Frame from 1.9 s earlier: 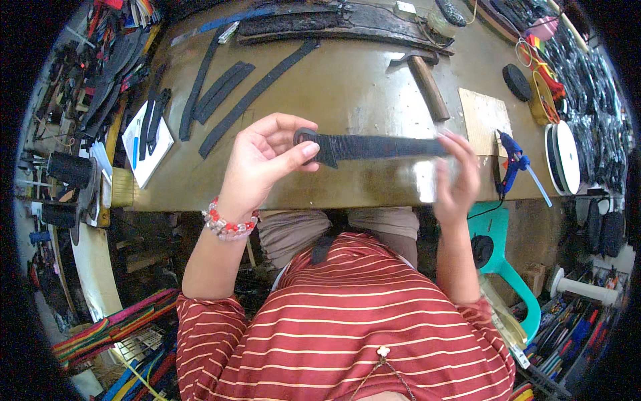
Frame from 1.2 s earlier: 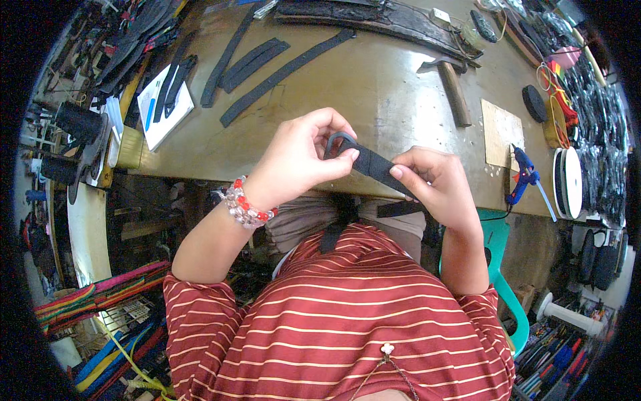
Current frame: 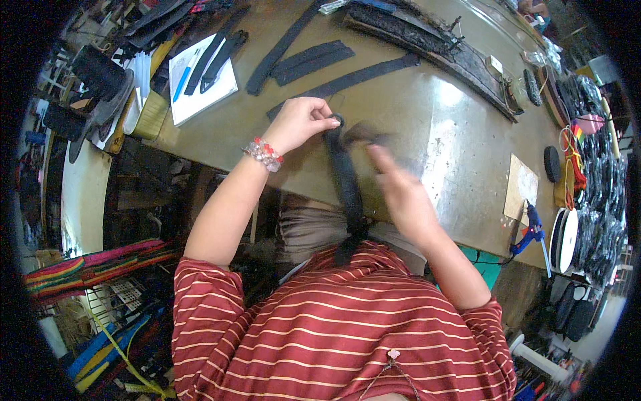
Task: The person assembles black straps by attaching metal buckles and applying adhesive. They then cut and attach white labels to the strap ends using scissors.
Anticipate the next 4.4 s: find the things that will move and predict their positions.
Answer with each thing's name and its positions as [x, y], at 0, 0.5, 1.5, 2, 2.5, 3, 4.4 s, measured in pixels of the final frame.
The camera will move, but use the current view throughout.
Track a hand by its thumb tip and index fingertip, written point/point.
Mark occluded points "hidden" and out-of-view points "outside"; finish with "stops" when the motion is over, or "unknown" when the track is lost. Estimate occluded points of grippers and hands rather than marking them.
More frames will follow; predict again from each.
long black strap with buckle: [347, 182] [345, 177] [414, 166] [396, 175] [435, 186] [484, 226] [492, 235]
short black webbing strip: [316, 65] [316, 65] [316, 65] [316, 65] [348, 38] [451, 160] [440, 167]
hammer with wooden handle: [376, 155] [367, 152] [487, 139] stops
left hand: [335, 124]/[325, 122] [334, 122]/[325, 123] [346, 113]/[330, 118] [319, 70]/[322, 65] [330, 53]/[324, 44] [436, 179]/[434, 176] [405, 149]/[406, 143]
right hand: [387, 175]/[378, 137] [373, 180]/[365, 147] [465, 207]/[466, 192] [458, 166]/[456, 159] [449, 201]/[454, 185] [441, 167]/[443, 151] [450, 182]/[451, 175]

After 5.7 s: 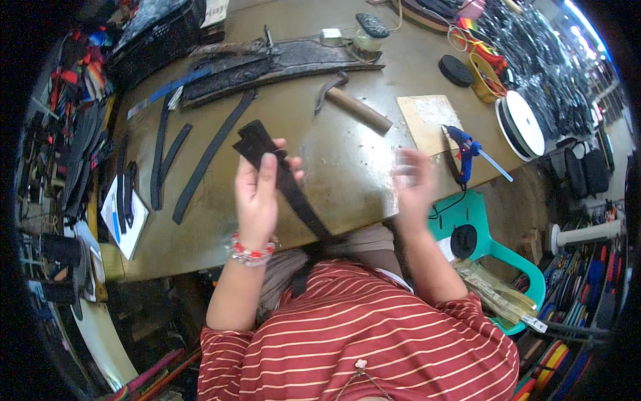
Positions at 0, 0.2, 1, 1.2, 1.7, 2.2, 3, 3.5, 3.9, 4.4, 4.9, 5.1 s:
long black strap with buckle: [301, 206] [283, 216] [283, 242] [284, 241] [288, 240] [296, 249] [292, 266] [283, 269] [214, 228] hidden hidden hidden
short black webbing strip: [257, 145] [267, 141] [297, 164] [296, 163] [294, 168] [316, 184] [315, 199] [272, 209] [216, 207] [218, 199] stops
hammer with wooden handle: [355, 105] [355, 105] [355, 105] [355, 105] [355, 105] [355, 105] [355, 105] [355, 105] [355, 105] [335, 103] [248, 183] [247, 178]
blue hot glue gun: [466, 149] [465, 147] [371, 154] [373, 154] [468, 125] [460, 141] stops
left hand: [270, 158]/[275, 142] [271, 157]/[275, 145] [288, 175]/[299, 165] [287, 174]/[297, 164] [274, 175]/[290, 164] [292, 191]/[300, 186] [312, 204]/[299, 200] [267, 230]/[268, 218] [211, 227]/[207, 220] [226, 213]/[219, 211] stops
right hand: [400, 166]/[419, 156] [463, 157]/[479, 157] [369, 176]/[382, 157] [371, 175]/[384, 156] [452, 135]/[458, 134] [348, 186]/[332, 166] [337, 207]/[314, 177] [280, 191]/[285, 185] [228, 192]/[230, 181] [338, 124]/[327, 100] [261, 193]/[238, 169] [248, 195]/[225, 169]

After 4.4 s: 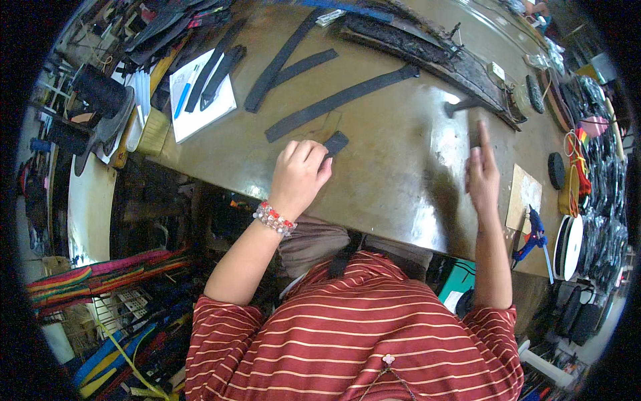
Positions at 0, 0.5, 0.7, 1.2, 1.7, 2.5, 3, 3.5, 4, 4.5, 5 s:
long black strap with buckle: hidden hidden hidden [349, 194] [417, 114] [414, 80] stops
long black strap with buckle: [340, 97] [340, 97] [340, 97] [340, 97] [340, 97] [340, 97] [340, 97] [340, 97] [340, 97] [340, 97] [356, 160]
short black webbing strip: [335, 144] [333, 145] [333, 144] [378, 172] [500, 118] [493, 120] stops
short black webbing strip: [304, 65] [304, 65] [304, 65] [304, 65] [304, 65] [304, 65] [395, 123] [439, 191] [444, 193] [448, 175] [471, 187]
hammer with wooden handle: [479, 135] [373, 149] [378, 145] [478, 158] [475, 167] [480, 150] [485, 158] stops
left hand: [327, 161]/[322, 155] [328, 161]/[322, 153] [327, 162]/[321, 153] [367, 182]/[368, 164] [347, 117]/[336, 112] [339, 101]/[337, 90] [378, 107]/[387, 98] [405, 196]/[416, 183] [416, 215]/[423, 195] [423, 178]/[416, 156] [411, 110]/[409, 96]
right hand: [472, 155]/[478, 130] [384, 169]/[380, 133] [373, 163]/[371, 125] [474, 173]/[481, 153] [507, 117]/[505, 116] [478, 159]/[477, 148] [414, 190]/[430, 166] [457, 182]/[457, 170] [458, 186]/[455, 180] [463, 182]/[463, 175] [470, 184]/[465, 177]

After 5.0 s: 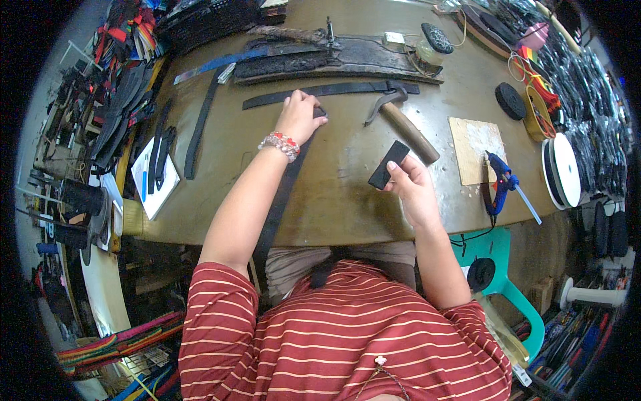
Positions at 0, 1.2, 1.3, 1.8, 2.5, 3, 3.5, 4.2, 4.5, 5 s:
long black strap with buckle: [285, 185] [282, 242] [281, 242] [278, 248] [293, 236] [292, 227] [303, 231] [289, 244] [288, 247] [293, 244]
short black webbing strip: [389, 165] [343, 201] [340, 203] [339, 214] [345, 214] [362, 192] [342, 195] [368, 200] [379, 193] [377, 195]
left hand: [321, 119]/[315, 108] [319, 196]/[314, 187] [318, 196]/[314, 187] [326, 202]/[322, 195] [328, 193]/[332, 191] [314, 185]/[319, 184] [317, 188]/[312, 181] [326, 186]/[320, 179] stops
right hand: [389, 163]/[383, 158] [348, 208]/[355, 210] [348, 209]/[356, 209] [348, 219]/[356, 219] [351, 212]/[363, 211] [385, 184]/[376, 181] [338, 205]/[338, 188] [365, 190]/[363, 189] [361, 188]/[358, 185] [353, 192]/[351, 189]

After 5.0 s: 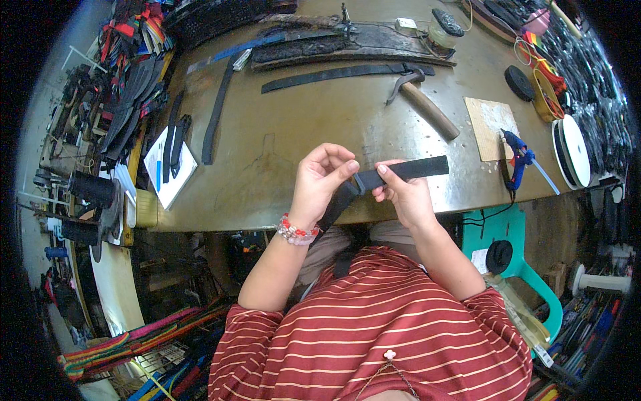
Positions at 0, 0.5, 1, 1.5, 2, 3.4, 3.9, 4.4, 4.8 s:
long black strap with buckle: [332, 213] [345, 204] [349, 214] [356, 210] [348, 213] [336, 220] [351, 227] [343, 237] [346, 239]
short black webbing strip: [404, 170] [406, 185] [403, 182] [378, 191] [383, 162] [372, 157] [397, 177] [397, 190] [401, 198]
left hand: [355, 165]/[350, 158] [355, 162]/[355, 153] [358, 189]/[364, 181] [365, 194]/[361, 192] [369, 177]/[374, 168] [356, 172]/[358, 169] [371, 179]/[374, 179] [383, 191]/[380, 196] [394, 207]/[383, 208]
right hand: [380, 168]/[377, 166] [381, 175]/[379, 175] [376, 178]/[376, 175] [380, 184]/[374, 177] [515, 165]/[525, 166] [508, 154]/[511, 156] [421, 195]/[411, 160] [412, 205]/[406, 170] [413, 214]/[408, 182]

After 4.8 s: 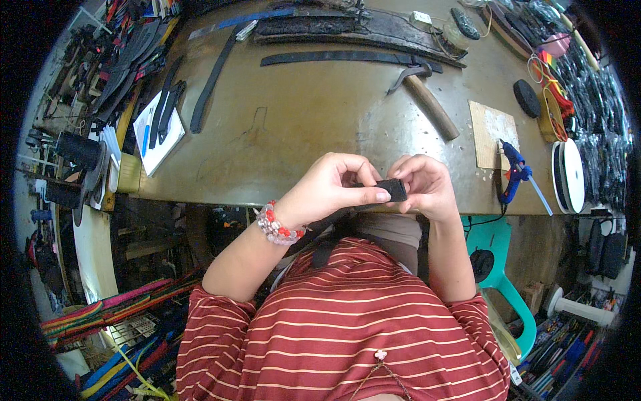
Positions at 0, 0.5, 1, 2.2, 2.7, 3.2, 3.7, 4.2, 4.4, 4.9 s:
long black strap with buckle: [325, 227] [317, 231] [317, 210] [247, 155] [311, 203] [285, 166] [284, 162] [325, 162] [331, 155] [360, 65]
short black webbing strip: [390, 190] [385, 189] [367, 182] [277, 143] [370, 161] [386, 152] [389, 151] [381, 151] [377, 150] [430, 69]
hammer with wooden handle: [430, 104] [430, 104] [430, 104] [308, 118] [421, 124] stops
left hand: [381, 199]/[370, 199] [378, 196]/[362, 190] [342, 189]/[341, 183] [262, 152]/[253, 148] [351, 177]/[350, 156] [197, 178]/[194, 175] [287, 382]/[312, 381] [338, 166]/[330, 153] [330, 160]/[321, 153] [312, 62]/[305, 57]
right hand: [401, 209]/[400, 176] [396, 204]/[392, 178] [394, 181]/[395, 179] [329, 129]/[316, 99] [394, 144]/[385, 133] [401, 148]/[400, 142] [453, 213]/[443, 209] [386, 162]/[384, 145] [378, 165]/[375, 143] [429, 78]/[427, 65]

